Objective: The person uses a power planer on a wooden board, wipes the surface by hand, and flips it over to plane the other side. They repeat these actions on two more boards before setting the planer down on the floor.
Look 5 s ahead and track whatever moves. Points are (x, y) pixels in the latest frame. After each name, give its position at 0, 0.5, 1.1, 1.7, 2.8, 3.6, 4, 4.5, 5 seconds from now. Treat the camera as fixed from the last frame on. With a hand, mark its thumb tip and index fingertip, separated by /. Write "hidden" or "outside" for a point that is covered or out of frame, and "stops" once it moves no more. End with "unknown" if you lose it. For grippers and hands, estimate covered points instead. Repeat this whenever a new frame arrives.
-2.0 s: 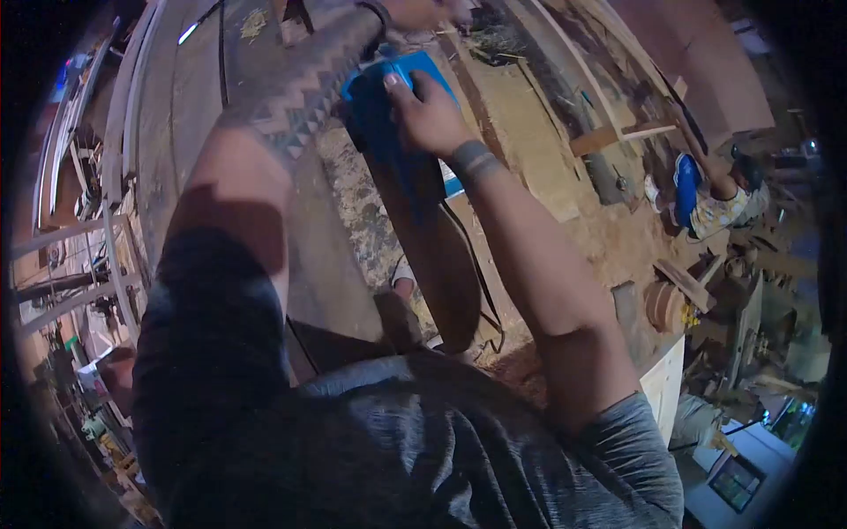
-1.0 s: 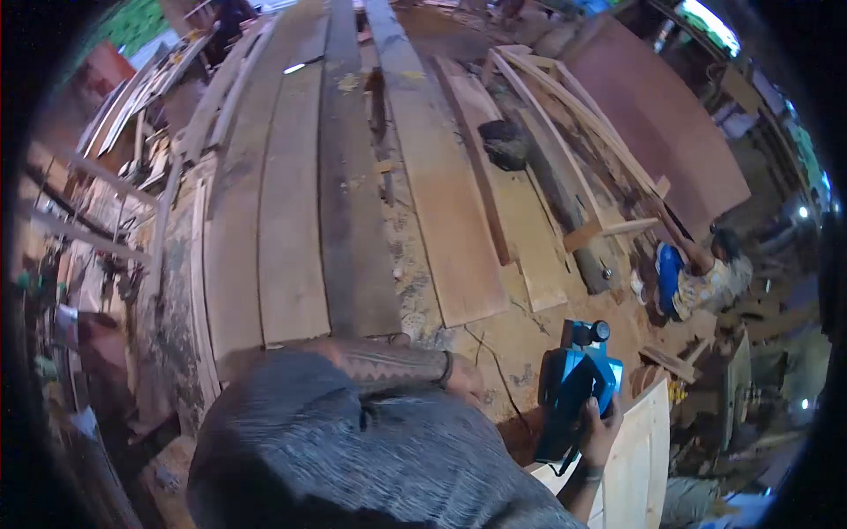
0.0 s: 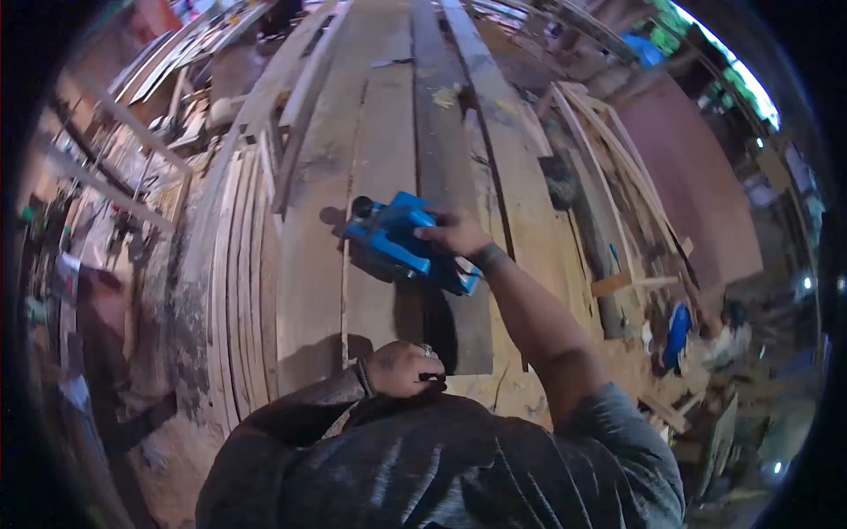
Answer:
left hand: (436, 385)/(439, 376) (550, 375)/(555, 365) (557, 347)/(570, 310) (570, 350)/(568, 310) (565, 341)/(569, 321) (554, 349)/(569, 314) (562, 352)/(568, 314) (562, 354)/(567, 322) (567, 360)/(575, 329)
right hand: (419, 237)/(417, 217) (468, 279)/(478, 258) (438, 400)/(436, 391) (446, 393)/(444, 375) (440, 396)/(435, 380) (420, 405)/(414, 394) (476, 442)/(470, 434) (544, 432)/(538, 426) (584, 402)/(575, 396)

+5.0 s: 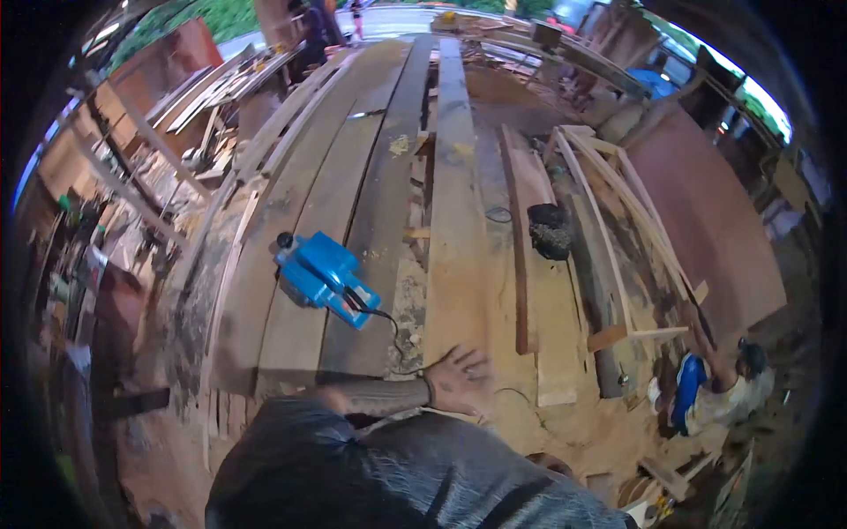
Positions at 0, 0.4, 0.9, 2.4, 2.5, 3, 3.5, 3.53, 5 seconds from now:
blue electric power planer: (324, 275) (324, 275) (324, 275) (653, 335) (645, 344) (615, 270) (613, 209) (612, 209) (552, 103)
left hand: (472, 411)/(489, 378) (420, 404)/(422, 391) (399, 425)/(401, 420) (490, 445)/(481, 437) (478, 465)/(467, 461) (519, 388)/(514, 385) (495, 213)/(482, 191) (486, 211)/(474, 187) (472, 75)/(458, 77)
right hand: (525, 464)/(519, 457) (565, 436)/(557, 429) (425, 346)/(416, 321) (682, 294)/(673, 300) (673, 300)/(665, 308) (636, 227)/(627, 233) (605, 186)/(607, 190) (606, 185)/(608, 190) (551, 95)/(551, 98)

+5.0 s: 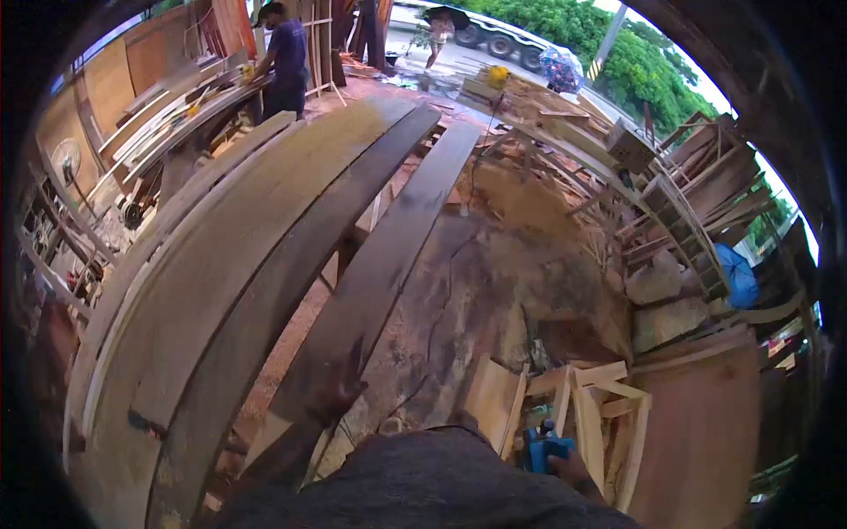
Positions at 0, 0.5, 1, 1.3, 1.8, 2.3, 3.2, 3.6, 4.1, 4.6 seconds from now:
blue electric power planer: (547, 450) (563, 370) (568, 316) (569, 277) (558, 217) (517, 140) (398, 118) stops
left hand: (367, 387)/(344, 358) (435, 277)/(421, 249) (449, 201)/(430, 182) (464, 168)/(447, 154) (472, 147)/(457, 135) (473, 139)/(456, 132) (482, 130)/(468, 127) (510, 165)/(502, 167) (522, 194)/(512, 203) (519, 196)/(507, 203)
right hand: (550, 457)/(549, 454) (553, 365)/(553, 366) (571, 309)/(571, 314) (572, 268)/(574, 273) (560, 204)/(562, 210) (520, 132)/(517, 131) (413, 100)/(406, 99) (461, 136)/(453, 139) (488, 183)/(482, 186) (504, 180)/(497, 186)

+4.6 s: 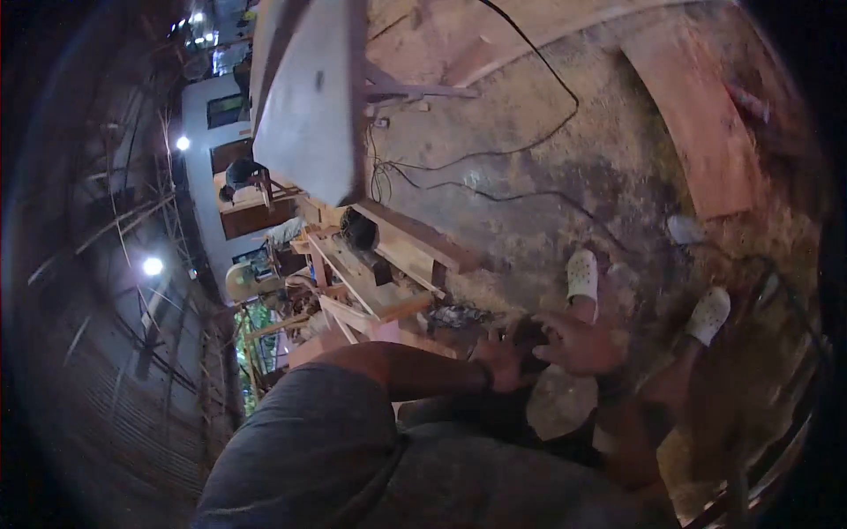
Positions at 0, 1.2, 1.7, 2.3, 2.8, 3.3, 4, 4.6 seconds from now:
left hand: (534, 378)/(539, 336) (531, 377)/(533, 338) (536, 373)/(535, 335) (530, 365)/(532, 328) (314, 234)/(309, 219) (344, 183)/(285, 115) (338, 210)/(290, 131) (335, 125)/(278, 108)
right hand: (541, 349)/(543, 315) (552, 357)/(552, 318) (556, 354)/(555, 314) (547, 356)/(550, 311) (551, 348)/(550, 336) (562, 332)/(560, 320) (566, 311)/(554, 286) (589, 124)/(591, 104)

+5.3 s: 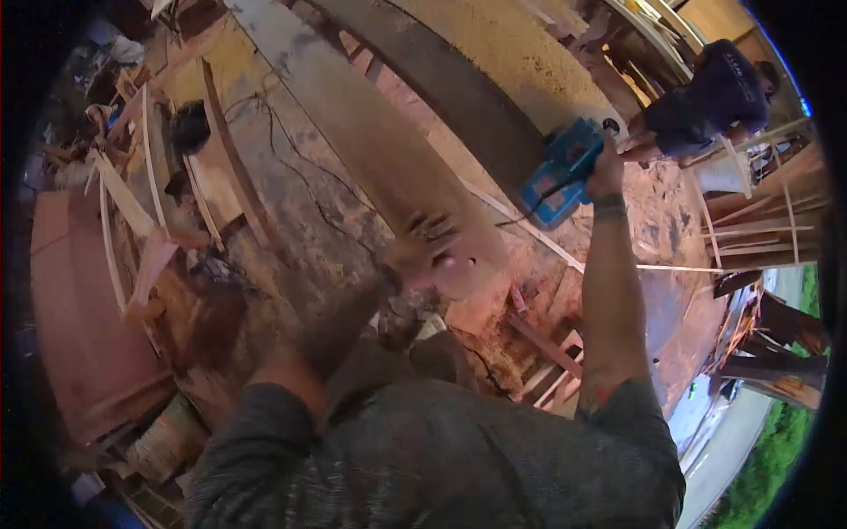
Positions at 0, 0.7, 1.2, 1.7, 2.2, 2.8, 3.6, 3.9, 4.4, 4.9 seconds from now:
blue electric power planer: (565, 169) (512, 327) (477, 299) (409, 215) (324, 116) (401, 188) (376, 161) (325, 95) (486, 265) (455, 226)
left hand: (450, 262)/(455, 232) (376, 238)/(406, 244) (370, 328)/(373, 321) (341, 328)/(345, 333) (307, 340)/(314, 343) (317, 319)/(321, 314) (329, 312)/(327, 307) (315, 322)/(318, 320) (435, 215)/(430, 194) (446, 174)/(437, 170)
right hand: (607, 131)/(592, 132) (544, 350)/(541, 343) (496, 323)/(491, 319) (403, 225)/(405, 213) (294, 88)/(301, 91) (396, 193)/(392, 169) (368, 160)/(363, 139) (302, 70)/(312, 74) (505, 283)/(506, 268) (458, 222)/(462, 213)

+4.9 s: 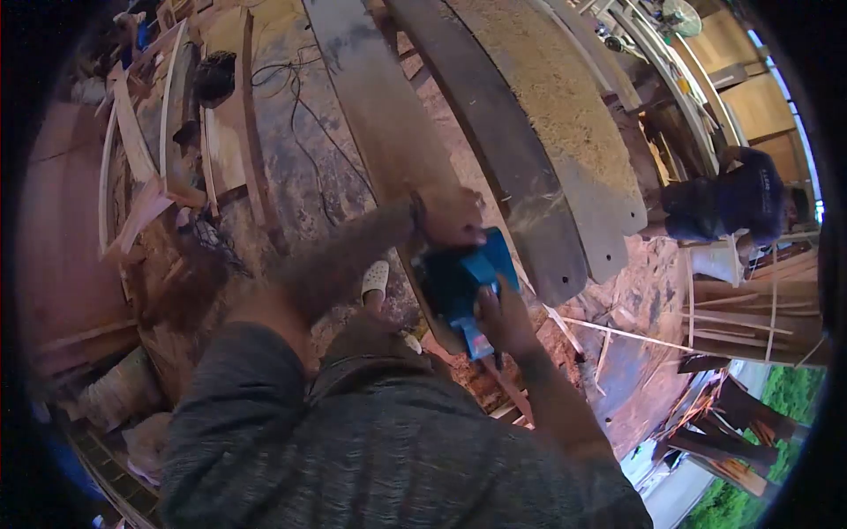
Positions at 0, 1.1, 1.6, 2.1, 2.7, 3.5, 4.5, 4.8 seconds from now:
blue electric power planer: (467, 282) (464, 236) (503, 283) (418, 109) (377, 53) (492, 318) (466, 323) (484, 371)
left hand: (480, 242)/(470, 231) (373, 181)/(367, 185) (370, 167)/(372, 183) (378, 179)/(377, 184) (372, 178)/(384, 181) (320, 302)/(317, 304) (327, 329)/(328, 319) (349, 321)/(354, 316)
right hand: (480, 296)/(484, 284) (483, 246)/(485, 230) (524, 307)/(524, 299) (424, 77)/(429, 98) (378, 25)/(379, 35) (517, 354)/(515, 340) (484, 351)/(491, 331) (504, 412)/(505, 392)

